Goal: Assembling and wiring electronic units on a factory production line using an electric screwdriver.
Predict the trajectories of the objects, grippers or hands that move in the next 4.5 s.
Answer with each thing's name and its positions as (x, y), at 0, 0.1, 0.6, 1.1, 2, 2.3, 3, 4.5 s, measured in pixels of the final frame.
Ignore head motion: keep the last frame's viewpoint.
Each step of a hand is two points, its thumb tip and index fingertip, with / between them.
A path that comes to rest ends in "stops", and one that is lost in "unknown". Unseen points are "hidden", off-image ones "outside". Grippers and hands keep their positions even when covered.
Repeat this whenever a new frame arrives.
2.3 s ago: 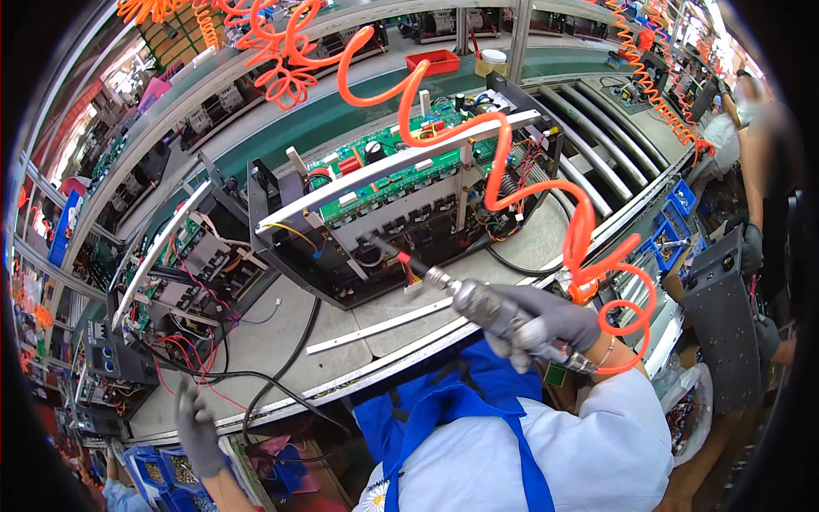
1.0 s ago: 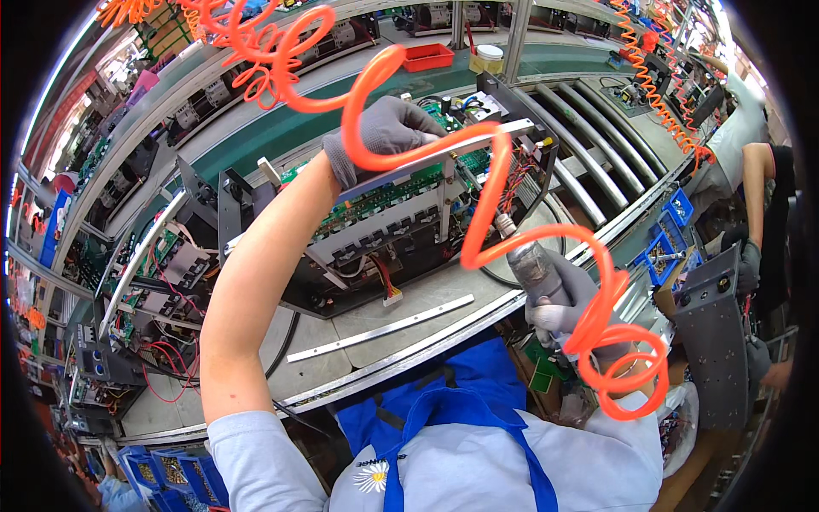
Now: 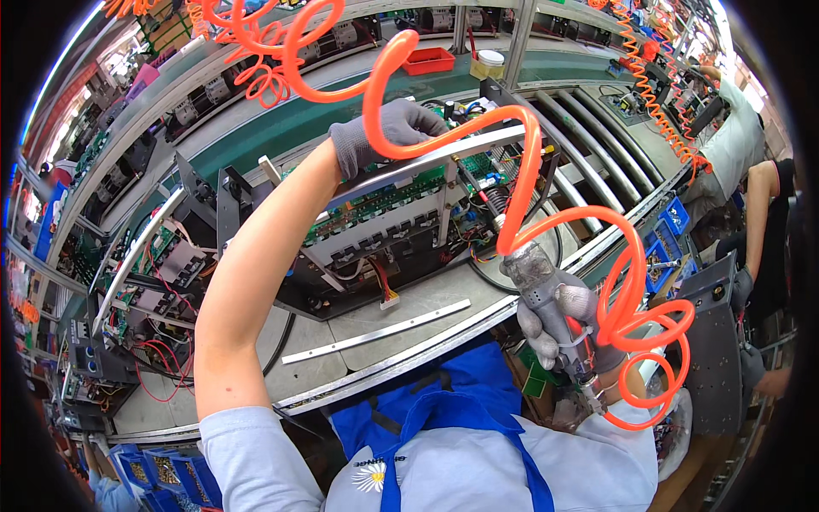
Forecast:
gray power screwdriver: (543, 297) (545, 297) (543, 297) (541, 297) (539, 300) (539, 300) (544, 302) (403, 350)
left hand: (444, 148)/(449, 148) (447, 145)/(452, 149) (451, 147)/(450, 151) (450, 147)/(442, 153) (447, 147)/(438, 145) (445, 147)/(442, 149) (435, 148)/(443, 146) (280, 199)/(294, 188)
right hand: (565, 287)/(514, 276) (566, 287)/(514, 275) (563, 292)/(514, 277) (565, 294)/(513, 278) (564, 290)/(508, 279) (561, 290)/(506, 276) (567, 285)/(516, 281) (408, 360)/(385, 348)

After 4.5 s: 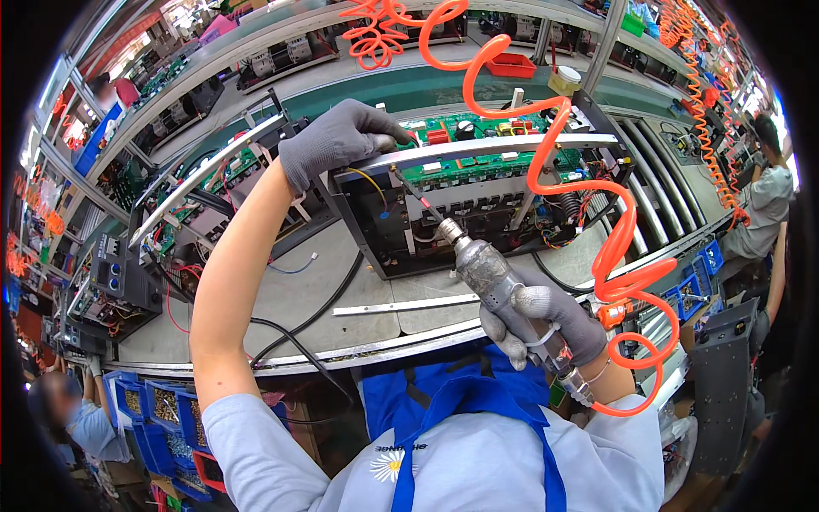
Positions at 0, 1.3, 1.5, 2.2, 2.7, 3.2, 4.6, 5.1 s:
gray power screwdriver: (505, 292) (450, 324) (444, 329) (585, 332) (585, 308) (605, 301) (691, 306) (731, 295)
left hand: (391, 145)/(404, 139) (374, 154)/(396, 144) (371, 153)/(391, 142) (541, 339)/(536, 310) (342, 331)/(333, 326) (344, 329)/(336, 325) (549, 264)/(559, 282) (596, 191)/(601, 241)
right hand: (519, 295)/(480, 294) (478, 285)/(398, 286) (474, 285)/(394, 289) (535, 351)/(551, 276) (579, 315)/(587, 268) (622, 302)/(625, 262) (696, 317)/(706, 285) (738, 313)/(755, 283)

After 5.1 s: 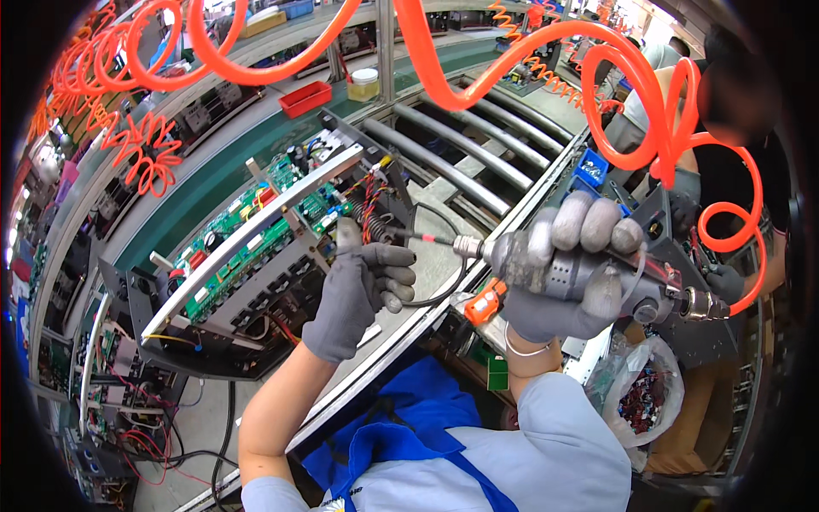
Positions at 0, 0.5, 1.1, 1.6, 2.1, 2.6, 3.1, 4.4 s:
gray power screwdriver: (576, 271) (574, 224) (550, 143) (432, 167) (424, 172) (449, 49) (377, 33) (292, 48)
left hand: (355, 222)/(401, 262) (399, 179)/(348, 164) (401, 171)/(354, 163) (396, 168)/(349, 166) (391, 171)/(348, 161) (397, 169)/(355, 169) (399, 168)/(358, 169) (401, 213)/(300, 146)
right hand: (602, 290)/(623, 228) (618, 219)/(629, 161) (534, 104)/(521, 86) (408, 161)/(399, 158) (398, 171)/(396, 161) (424, 7)/(402, 13) outside (251, 47)/(262, 47)

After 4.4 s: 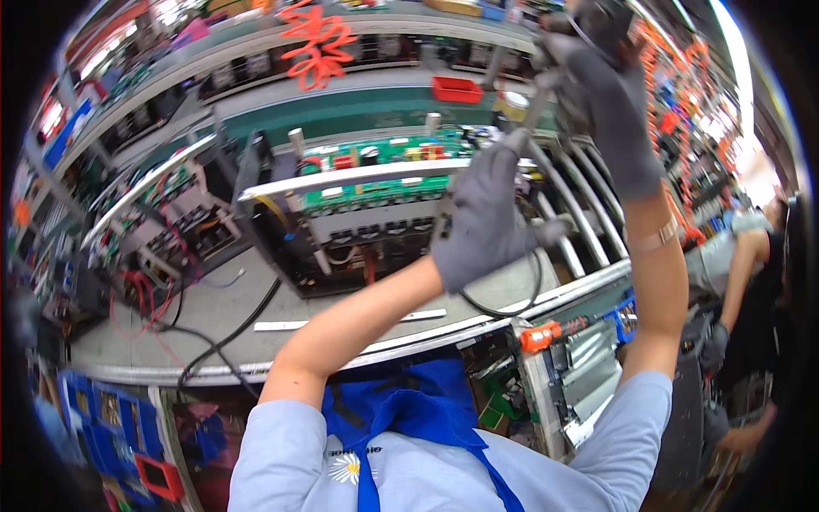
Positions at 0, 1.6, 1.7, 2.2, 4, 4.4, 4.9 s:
gray power screwdriver: (569, 70) hidden hidden (199, 343) stops
open electronic chassis with green circuit board: (390, 205) (390, 205) (390, 205) (395, 184) (453, 184) (467, 175) (471, 172)
left hand: (562, 228)/(515, 133) (238, 258)/(219, 226) (240, 214)/(230, 173) (289, 182)/(285, 172) (401, 254)/(398, 244) (502, 280)/(489, 254) (365, 115)/(350, 101)
right hand: (553, 50)/(552, 52) (475, 230)/(488, 202) (450, 171)/(456, 145) (456, 129)/(460, 127) (515, 264)/(518, 243) (561, 217)/(562, 215) (563, 211)/(584, 196)

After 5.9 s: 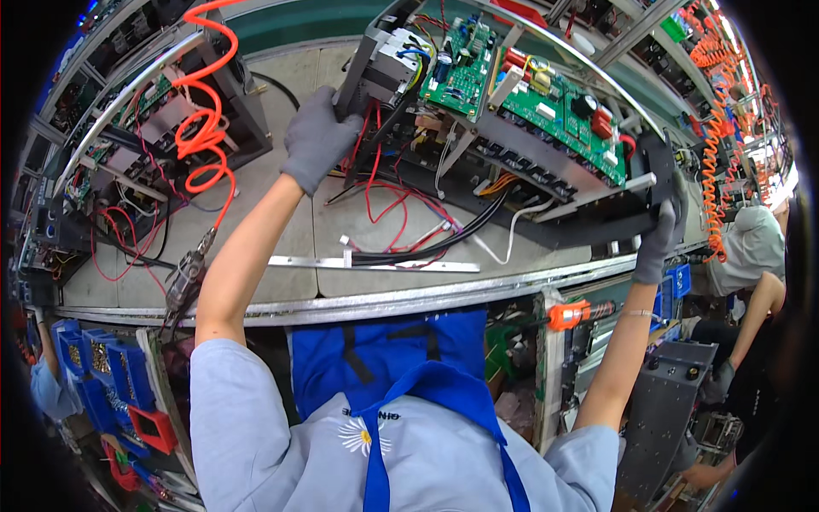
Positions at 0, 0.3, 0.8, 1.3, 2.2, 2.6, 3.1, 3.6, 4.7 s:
red wire harness with white sleeve: (504, 259) (504, 259) (504, 259) (506, 250) (531, 269) (564, 304) (516, 263) (482, 228) (477, 202)
left hand: (357, 118)/(339, 105) (341, 167)/(320, 146) (317, 163)/(293, 135) (442, 299)/(448, 267) (493, 330)/(484, 239) (422, 328)/(434, 323) (409, 293)/(422, 271) (387, 225)/(403, 215) (379, 248)/(414, 254)
right hand: (670, 205)/(675, 175) (671, 195)/(677, 169) (648, 225)/(674, 214) (472, 273)/(480, 253) (462, 314)/(460, 298) (591, 295)/(589, 274) (510, 347)/(553, 254) (464, 259)/(453, 244) (451, 109)/(449, 103)

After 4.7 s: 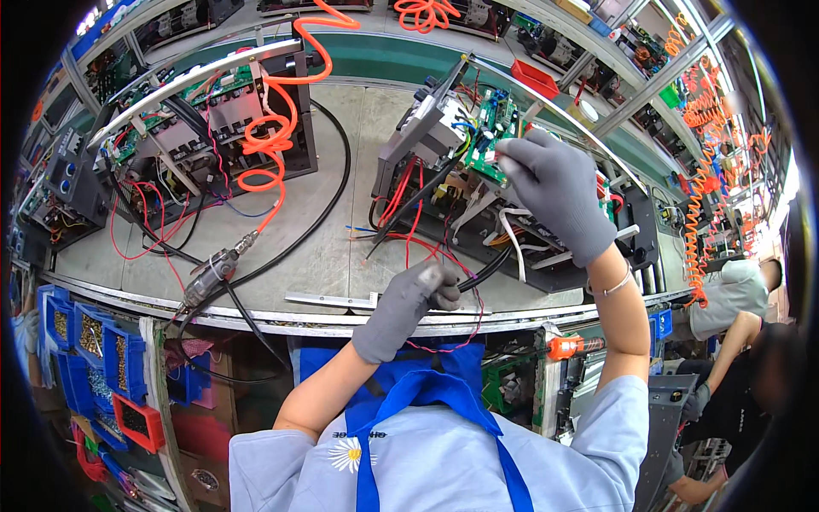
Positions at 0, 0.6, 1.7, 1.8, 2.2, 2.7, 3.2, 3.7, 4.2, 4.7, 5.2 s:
red wire harness with white sleeve: (512, 237) (511, 243) (512, 240) (510, 242) (507, 242) (511, 247) (492, 202) (498, 266) (585, 217) (582, 184) (574, 189)
left hand: (428, 268)/(452, 278) (445, 266)/(457, 268) (484, 203)/(474, 185) (487, 199)/(480, 181) (488, 198)/(480, 182) (471, 211)/(470, 185) (453, 170)/(477, 134) (460, 179)/(484, 144) (546, 173)/(556, 162) (551, 138)/(535, 138) (546, 138)/(541, 131)
right hand: (506, 165)/(503, 160) (494, 151)/(496, 148) (503, 169)/(506, 163) (500, 166)/(506, 162) (489, 152)/(504, 157) (477, 172)/(486, 166) (489, 219)/(490, 199) (489, 304)/(487, 283) (620, 270)/(625, 259) (629, 222)/(629, 215) (623, 248)/(628, 234)

